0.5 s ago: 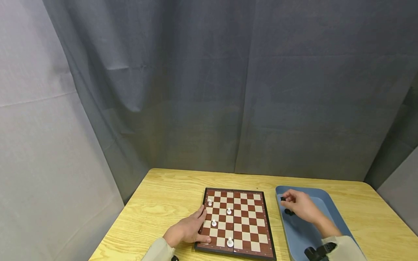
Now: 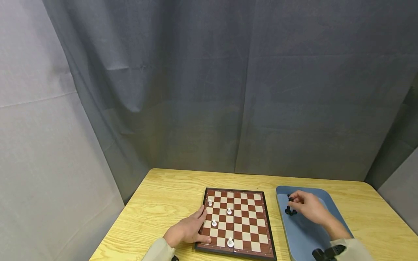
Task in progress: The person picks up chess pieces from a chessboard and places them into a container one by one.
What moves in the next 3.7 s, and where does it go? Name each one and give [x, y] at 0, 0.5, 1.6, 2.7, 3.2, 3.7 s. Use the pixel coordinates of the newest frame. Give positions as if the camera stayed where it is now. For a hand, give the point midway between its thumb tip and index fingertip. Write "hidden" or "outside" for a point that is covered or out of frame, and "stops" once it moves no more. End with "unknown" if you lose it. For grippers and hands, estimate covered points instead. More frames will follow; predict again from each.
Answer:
black chess rook: [291, 199] [301, 201] [312, 206] [307, 214] stops
right hand: [291, 199] [300, 202] [313, 208] [309, 204] [290, 204] [275, 207]

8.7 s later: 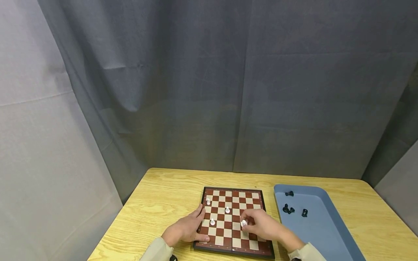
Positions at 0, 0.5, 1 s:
tall white chess piece: [244, 224] [251, 218] [258, 213]
right hand: [245, 223] [252, 216] [259, 212]

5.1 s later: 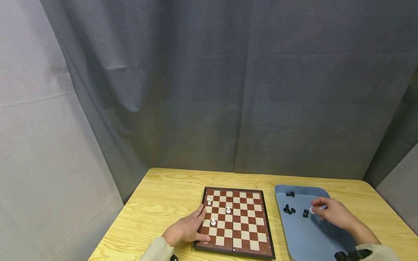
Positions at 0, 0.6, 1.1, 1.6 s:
right hand: [313, 205] [310, 204] [295, 201] [278, 202]

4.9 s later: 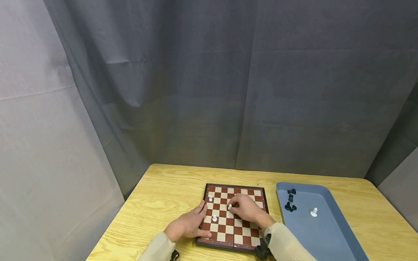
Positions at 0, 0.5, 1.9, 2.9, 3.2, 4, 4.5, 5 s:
white chess pawn: [230, 207] [237, 205] [258, 202] [277, 200] [283, 199] [292, 202] [297, 206] [300, 209]
right hand: [233, 205] [240, 205] [261, 201] [278, 200] [284, 200] [293, 203] [298, 206] [301, 210]

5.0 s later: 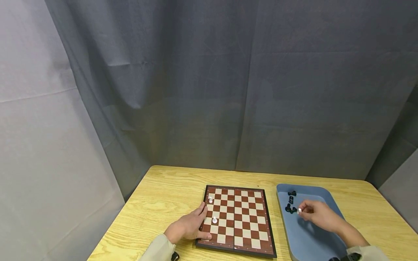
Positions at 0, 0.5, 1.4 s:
white chess pawn: [300, 210] [283, 211] hidden
right hand: [301, 211] [300, 210] [272, 205]

